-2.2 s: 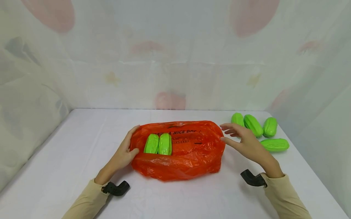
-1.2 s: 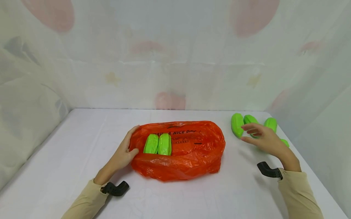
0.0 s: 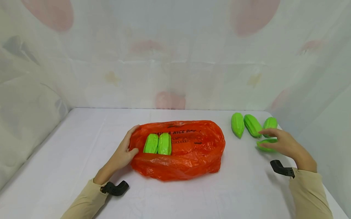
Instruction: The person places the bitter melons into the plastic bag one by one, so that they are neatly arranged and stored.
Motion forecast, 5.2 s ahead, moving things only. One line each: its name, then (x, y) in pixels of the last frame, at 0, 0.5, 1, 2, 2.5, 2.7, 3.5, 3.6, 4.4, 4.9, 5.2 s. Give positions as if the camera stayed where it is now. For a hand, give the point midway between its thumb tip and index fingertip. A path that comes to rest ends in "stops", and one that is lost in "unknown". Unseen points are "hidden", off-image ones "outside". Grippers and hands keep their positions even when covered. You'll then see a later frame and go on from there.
green bitter melon: (271, 145) (270, 145) (269, 145) (261, 146) (260, 146) (258, 147) (254, 144) (252, 143) (246, 135) (241, 132) (239, 131)
right hand: (256, 140) (261, 145) (262, 147) (250, 147) (256, 149) (255, 150) (248, 144) (246, 142) (240, 133) (235, 131) (234, 131)

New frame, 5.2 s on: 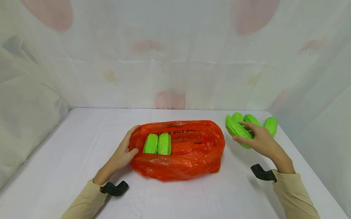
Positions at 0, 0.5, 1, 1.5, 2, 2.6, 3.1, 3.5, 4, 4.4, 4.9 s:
green bitter melon: (239, 131) (235, 131) (230, 130) (221, 128) (208, 126) (197, 129) (192, 131) (188, 134) (185, 138) (181, 141) (180, 145)
right hand: (234, 131) (230, 131) (224, 130) (215, 128) (202, 126) (190, 129) (185, 132) (182, 135) (178, 138) (176, 142) (176, 142)

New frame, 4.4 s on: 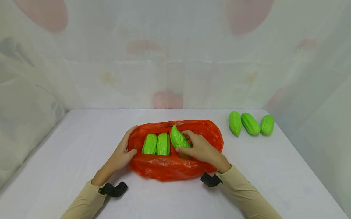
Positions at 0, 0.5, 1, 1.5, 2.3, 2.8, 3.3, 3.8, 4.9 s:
right hand: (175, 142) (175, 142) (172, 146) (172, 147) (172, 147) (172, 146) (176, 143) (180, 139) (202, 122)

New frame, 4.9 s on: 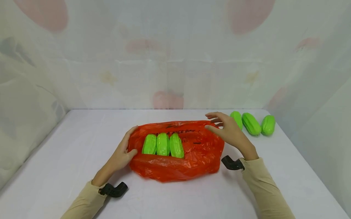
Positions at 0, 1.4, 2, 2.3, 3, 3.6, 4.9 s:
green bitter melon: (236, 120) (236, 120) (234, 124) (234, 123) (232, 122) (231, 121) (227, 120)
right hand: (203, 122) (225, 116) (227, 119) (227, 120) (226, 121) (225, 120) (220, 119)

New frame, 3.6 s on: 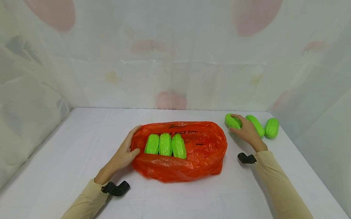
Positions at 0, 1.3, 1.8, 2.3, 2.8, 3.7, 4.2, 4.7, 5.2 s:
green bitter melon: (234, 123) (231, 122) (228, 120) (221, 120) (212, 123) (199, 130) (195, 135) (194, 138) (193, 141)
right hand: (228, 122) (223, 120) (221, 118) (214, 118) (205, 123) (191, 131) (187, 135) (187, 137) (187, 139)

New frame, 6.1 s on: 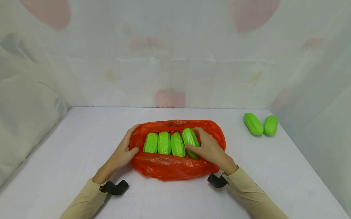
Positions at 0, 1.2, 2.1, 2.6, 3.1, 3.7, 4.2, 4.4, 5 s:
right hand: (185, 139) (185, 140) (193, 132) (199, 126) (211, 120) (224, 116) (232, 115) (235, 116) (243, 117)

